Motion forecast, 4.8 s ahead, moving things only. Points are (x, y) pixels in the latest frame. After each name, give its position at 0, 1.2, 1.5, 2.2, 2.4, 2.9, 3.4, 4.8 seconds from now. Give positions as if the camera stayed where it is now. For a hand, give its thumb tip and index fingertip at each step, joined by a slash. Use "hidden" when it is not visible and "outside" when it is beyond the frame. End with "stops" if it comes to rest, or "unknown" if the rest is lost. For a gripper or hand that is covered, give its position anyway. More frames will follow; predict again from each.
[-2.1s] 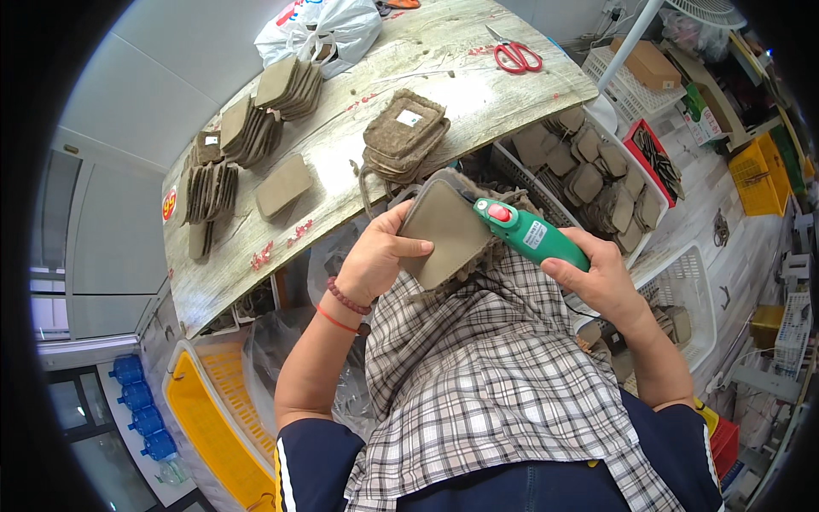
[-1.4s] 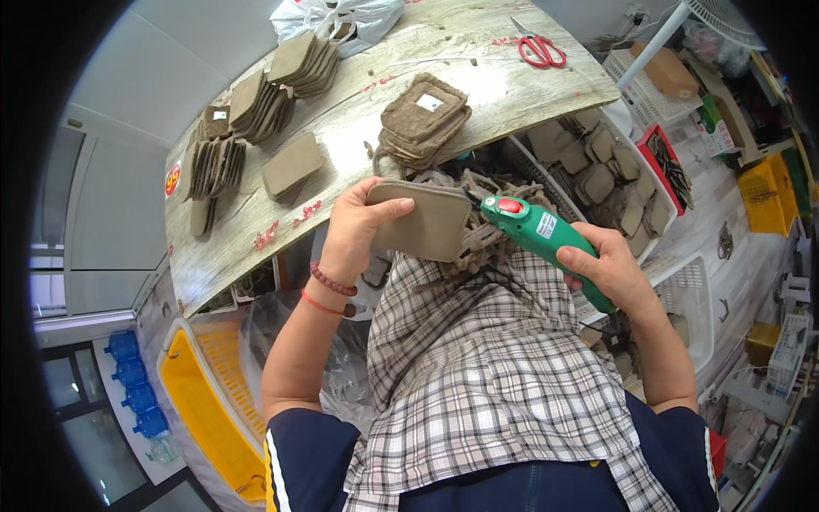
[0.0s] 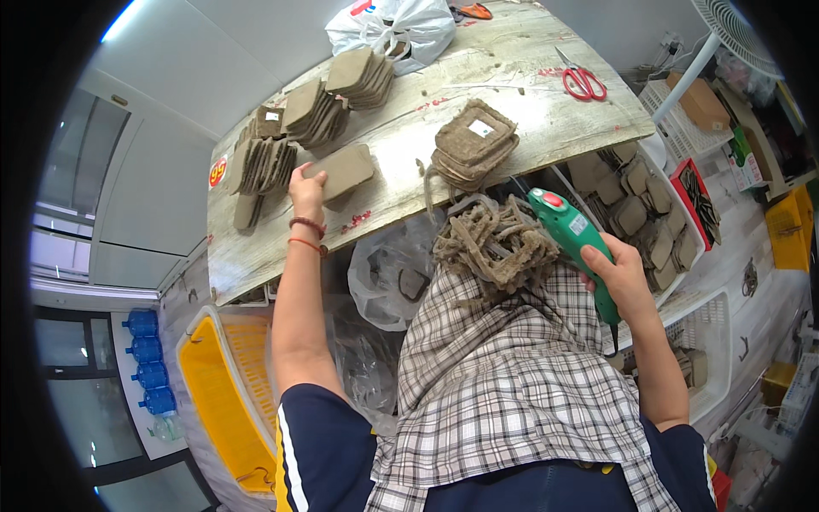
green electric scissors: (575, 234) (578, 230) (588, 224) (617, 220) (620, 233) (595, 237) (585, 249) (545, 248)
brown fabric pad: (476, 133) (476, 120) (498, 129) (529, 176) (524, 182) (520, 224) (476, 222) (432, 233)
left hand: (322, 170)/(311, 158) (471, 136)/(459, 120) (497, 147)/(483, 129) (519, 193)/(515, 171) (505, 193)/(507, 170) (507, 229)/(512, 201) (469, 204)/(464, 191) (424, 212)/(419, 203)
right hand: (584, 249)/(579, 254) (580, 252)/(578, 244) (590, 249)/(588, 240) (624, 238)/(616, 237) (629, 254)/(622, 244) (603, 262)/(603, 248) (600, 265)/(597, 270) (560, 269)/(562, 258)

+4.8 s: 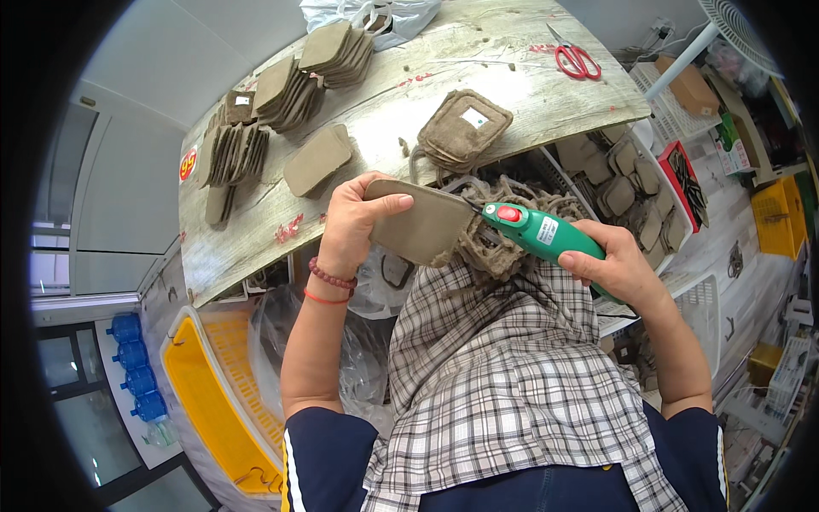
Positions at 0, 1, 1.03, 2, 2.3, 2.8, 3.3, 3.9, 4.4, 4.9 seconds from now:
green electric scissors: (543, 236) (557, 197) (565, 201) (572, 208) (579, 209) (593, 191) (610, 218) (584, 221) (579, 229) (570, 242)
brown fabric pad: (418, 221) (313, 158) (316, 154) (324, 156) stops
brown fabric pad: (465, 124) (465, 124) (465, 124) (447, 99) (473, 112) (511, 148) (509, 175) (510, 213) (467, 208) (460, 227)
left hand: (408, 199)/(402, 189) (286, 153)/(277, 140) (292, 154)/(275, 135) (442, 113)/(426, 98) (473, 128)/(456, 109) (508, 169)/(495, 143) (487, 188)/(488, 153) (493, 220)/(501, 187) (447, 195)/(442, 180) (442, 203)/(443, 191)
right hand: (561, 260)/(560, 246) (568, 217)/(567, 224) (578, 221)/(575, 227) (577, 235)/(572, 224) (584, 237)/(578, 226) (599, 217)/(590, 212) (622, 245)/(615, 234) (597, 246)/(593, 240) (594, 246)/(591, 253) (588, 257)/(578, 258)

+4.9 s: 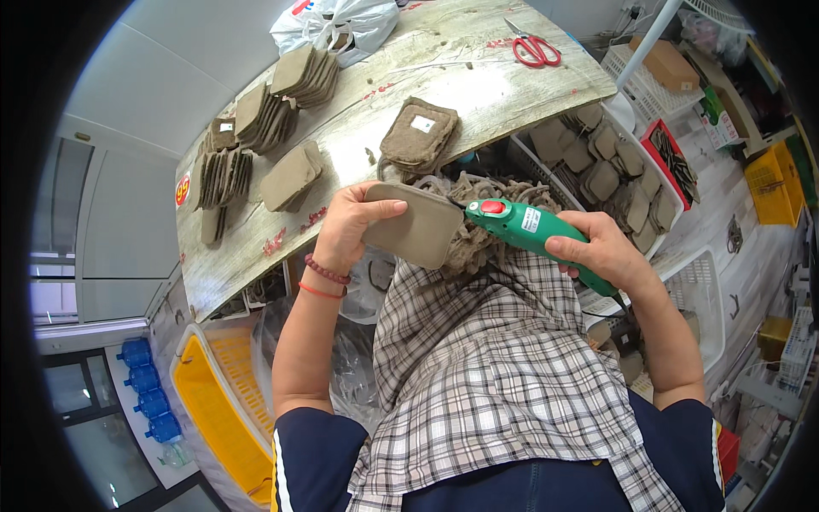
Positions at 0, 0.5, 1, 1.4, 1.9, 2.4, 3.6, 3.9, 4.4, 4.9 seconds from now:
green electric scissors: (530, 229) (510, 228) (515, 205) (550, 215) (531, 194) (530, 194) (565, 203) (547, 213) (536, 212) (526, 226)
brown fabric pad: (412, 225) (431, 245) (277, 172) stops
brown fabric pad: (418, 132) (418, 132) (418, 132) (424, 125) (362, 98) (409, 110) (456, 175) (456, 196) (435, 214) (412, 217)
left hand: (402, 206)/(404, 194) (429, 226)/(430, 213) (267, 170)/(262, 161) (433, 149)/(412, 127) (366, 119)/(363, 104) (410, 126)/(408, 112) (436, 190)/(440, 160) (440, 208)/(444, 173) (418, 215)/(421, 184) (402, 195)/(403, 183)
right hand: (548, 242)/(544, 245) (525, 246)/(524, 241) (528, 220)/(526, 226) (562, 229)/(558, 237) (541, 217)/(538, 217) (534, 219)/(534, 211) (579, 229)/(576, 219) (559, 241)/(565, 219) (552, 230)/(551, 234) (542, 242)/(541, 240)

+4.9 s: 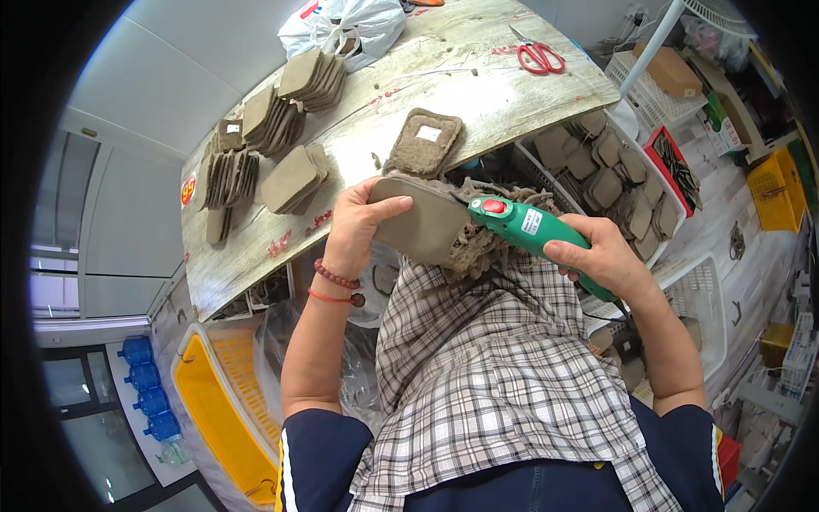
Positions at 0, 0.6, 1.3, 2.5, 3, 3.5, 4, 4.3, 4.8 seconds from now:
green electric scissors: (530, 230) (495, 228) (537, 210) (536, 208) (543, 199) (559, 193) (566, 226) (551, 227) (543, 230)
brown fabric pad: (418, 220) (423, 246) (280, 179) stops
brown fabric pad: (425, 141) (425, 141) (425, 141) (416, 128) (444, 146) (462, 178) (457, 194) (464, 218) (432, 222)
left hand: (407, 199)/(409, 187) (424, 229)/(427, 212) (336, 150)/(323, 135) (413, 136)/(411, 124) (448, 158)/(444, 142) (462, 190)/(462, 169) (445, 204)/(449, 172) (458, 224)/(464, 195) (422, 216)/(418, 201)
right hand: (546, 247)/(545, 245) (509, 245)/(512, 239) (546, 224)/(544, 231) (542, 230)/(540, 227) (548, 223)/(548, 218) (570, 216)/(564, 217) (580, 252)/(577, 241) (562, 252)/(563, 240) (555, 247)/(553, 251)

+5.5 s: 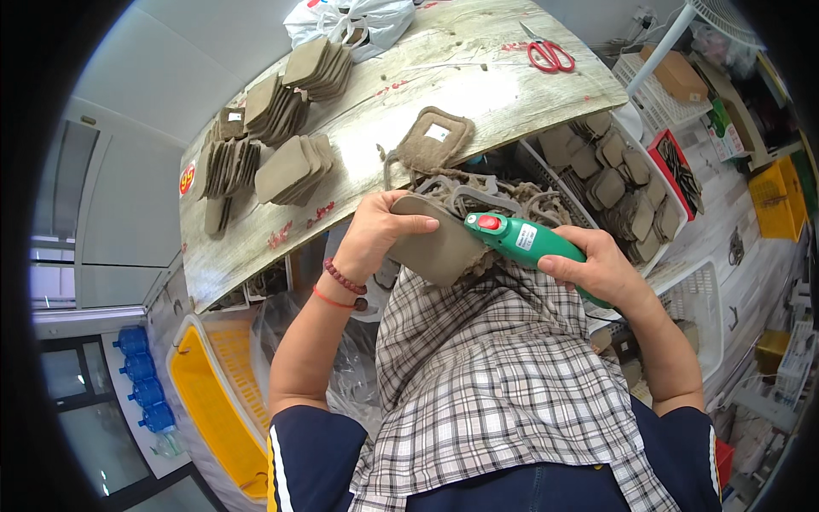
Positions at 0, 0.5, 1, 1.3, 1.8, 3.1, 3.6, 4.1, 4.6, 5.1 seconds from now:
green electric scissors: (527, 243) (495, 238) (503, 211) (547, 218) (553, 205) (537, 209) (547, 194) (565, 218) (551, 231) (544, 229)
brown fabric pad: (435, 241) (417, 258) (273, 166) stops
brown fabric pad: (434, 140) (434, 140) (434, 140) (434, 140) (405, 101) (419, 127) (457, 163) (451, 191) (456, 215) (440, 227)
left hand: (435, 224)/(434, 211) (426, 245)/(427, 229) (267, 162)/(264, 151) (377, 139)/(360, 117) (403, 127)/(402, 108) (414, 146)/(413, 132) (456, 178)/(455, 154) (436, 194)/(442, 168) (446, 216)/(454, 187) (428, 227)/(436, 199)
right hand: (541, 262)/(541, 255) (508, 259)/(509, 248) (514, 230)/(512, 230) (558, 234)/(556, 241) (562, 225)/(558, 231) (542, 239)/(542, 220) (551, 222)/(550, 211) (579, 244)/(574, 230) (562, 260)/(564, 239) (557, 248)/(552, 247)

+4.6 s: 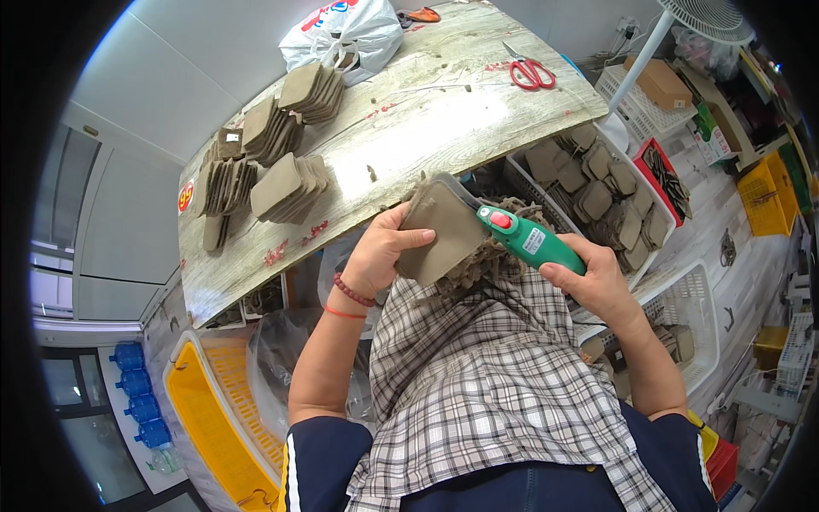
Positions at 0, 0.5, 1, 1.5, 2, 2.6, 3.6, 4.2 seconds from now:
green electric scissors: (532, 242) (526, 241) (518, 249) (511, 253) (502, 232) (509, 245) (497, 246) (480, 235)
brown fabric pad: (442, 230) (427, 243) (406, 245) (426, 258) (421, 249) (397, 241) (412, 254) (426, 282)
left hand: (433, 232)/(440, 204) (416, 243)/(423, 216) (403, 230)/(398, 212) (429, 248)/(430, 205) (412, 237)/(408, 194) (386, 219)/(386, 213) (410, 233)/(410, 223) (418, 241)/(424, 233)
right hand: (543, 268)/(546, 249) (537, 257)/(534, 257) (533, 265)/(529, 265) (525, 277)/(527, 256) (513, 256)/(516, 241) (524, 270)/(527, 250) (512, 271)/(515, 248) (495, 251)/(494, 245)

